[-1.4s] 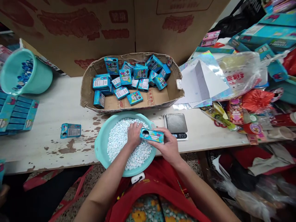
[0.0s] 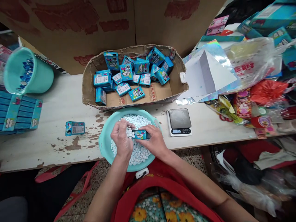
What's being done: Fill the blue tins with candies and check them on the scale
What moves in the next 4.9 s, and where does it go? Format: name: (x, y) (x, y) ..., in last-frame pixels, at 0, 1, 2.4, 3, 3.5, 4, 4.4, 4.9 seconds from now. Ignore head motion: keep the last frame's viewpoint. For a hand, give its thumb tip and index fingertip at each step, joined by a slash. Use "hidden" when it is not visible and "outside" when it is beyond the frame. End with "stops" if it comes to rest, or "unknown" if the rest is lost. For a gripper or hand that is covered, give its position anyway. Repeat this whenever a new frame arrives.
blue candy tin: (139, 134) (184, 119) (187, 117) stops
blue candy tin: (136, 94) (136, 94) (159, 147) (157, 142) (150, 145) (160, 149) (143, 138) (144, 137)
left hand: (123, 121)/(128, 128) (135, 101)/(134, 98) (141, 125)/(137, 123) (128, 126)/(129, 126) unknown
right hand: (136, 142)/(138, 133) (183, 123)/(188, 117) (165, 153)/(161, 137) (159, 150)/(156, 138) (173, 129)/(150, 134) (170, 141)/(154, 136) (140, 144)/(142, 136) (140, 144)/(142, 137)

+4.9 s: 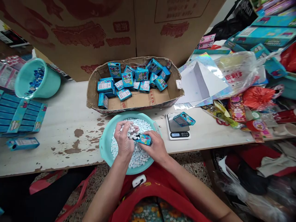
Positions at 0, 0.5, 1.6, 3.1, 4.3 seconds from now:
blue candy tin: (144, 139) (143, 140) (153, 136) (140, 142) (145, 137)
left hand: (130, 122)/(129, 123) (130, 121)/(133, 123) (136, 121)/(135, 121) (126, 125)/(127, 131) (123, 120)/(122, 125)
right hand: (140, 143)/(142, 136) (141, 142)/(142, 135) (150, 141)/(154, 132) (137, 145)/(139, 139) (144, 141)/(146, 133)

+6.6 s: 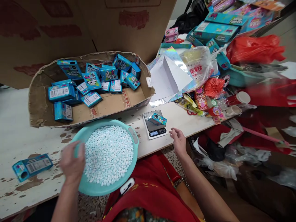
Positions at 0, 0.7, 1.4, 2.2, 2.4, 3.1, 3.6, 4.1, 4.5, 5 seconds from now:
blue candy tin: (157, 119) (157, 119) (137, 134) (99, 152) (39, 159) (20, 160) stops
blue candy tin: (92, 99) (92, 99) (92, 99) (92, 99) (92, 99) (85, 101) (149, 123) (119, 147) (112, 157) (110, 155)
right hand: (173, 130)/(173, 129) (167, 128)/(170, 123) (134, 141)/(136, 131) (94, 162)/(95, 141) (81, 122)/(82, 107) (85, 114)/(80, 98) (157, 129)/(138, 115) (116, 157)/(120, 145) (106, 165)/(107, 154) (107, 161)/(108, 151)

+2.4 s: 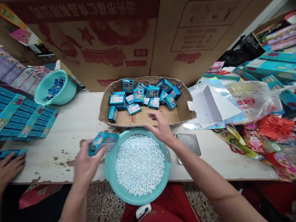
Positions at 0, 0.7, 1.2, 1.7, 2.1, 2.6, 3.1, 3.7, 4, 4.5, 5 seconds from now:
blue candy tin: (103, 143) (82, 139) stops
blue candy tin: (134, 109) (134, 109) (197, 144) (159, 157) (152, 164) (150, 161) (151, 160) (152, 159) (163, 161) (157, 158) (149, 162)
left hand: (106, 146)/(96, 139) (130, 160)/(123, 152) (147, 148)/(145, 148) (136, 143)/(138, 146) (139, 144)/(139, 147) (139, 143)/(140, 145) (140, 145)/(140, 145) (133, 143)/(138, 142) (151, 143)/(149, 141) (137, 150)/(137, 153) (136, 146)/(135, 149)
right hand: (143, 125)/(145, 114) (134, 119)/(132, 106) (217, 153)/(187, 133) (160, 166)/(162, 155) (148, 169)/(150, 160) (150, 166)/(152, 157) (150, 166)/(152, 158) (152, 167)/(155, 157) (163, 168)/(167, 156) (156, 164)/(159, 155) (148, 169)/(150, 160)

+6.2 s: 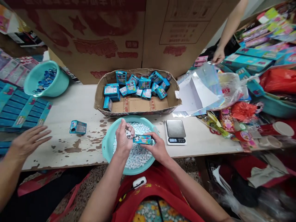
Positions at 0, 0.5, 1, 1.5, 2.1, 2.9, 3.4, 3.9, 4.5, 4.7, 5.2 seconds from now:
blue candy tin: (142, 139) (149, 139) (213, 143) (219, 145) (217, 142) (217, 139) (208, 133) (203, 131) (199, 128) (198, 126) (194, 125)
left hand: (126, 119)/(129, 126) (132, 130)/(131, 133) (181, 151)/(180, 149) (187, 154)/(182, 148) (186, 152)/(183, 149) (164, 136)/(161, 134) (148, 134)/(144, 133) (140, 130)/(139, 131) (136, 128)/(136, 130) (137, 128)/(137, 131) (140, 130)/(137, 129)
right hand: (140, 143)/(143, 136) (150, 144)/(151, 136) (214, 145)/(216, 142) (221, 147)/(223, 145) (219, 143)/(220, 141) (219, 140)/(220, 137) (211, 135)/(211, 131) (206, 132)/(207, 128) (201, 130)/(202, 126) (201, 129)/(202, 125) (196, 128)/(197, 124)

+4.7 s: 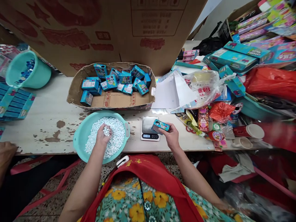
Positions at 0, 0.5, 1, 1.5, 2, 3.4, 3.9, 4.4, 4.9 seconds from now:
blue candy tin: (160, 126) (158, 125) (155, 123) (155, 123) (153, 124) (152, 123) (119, 128) (117, 127) (140, 125)
handful of white candies: (107, 131) (108, 132) (106, 131) (108, 129) (109, 129) (108, 132) (103, 124) (101, 123) hidden
left hand: (107, 124)/(106, 127) (109, 126)/(107, 125) (99, 123)/(103, 128) (102, 120)/(105, 124) (104, 122)/(107, 126) (104, 123)/(107, 127) (97, 114)/(103, 122) (96, 114)/(102, 123) (108, 124)/(103, 123)
right hand: (160, 129)/(165, 125) (157, 128)/(162, 123) (153, 126)/(157, 121) (154, 126)/(157, 121) (160, 129)/(165, 121) (149, 126)/(153, 121) (117, 132)/(119, 125) (116, 131)/(116, 124) (138, 127)/(140, 123)

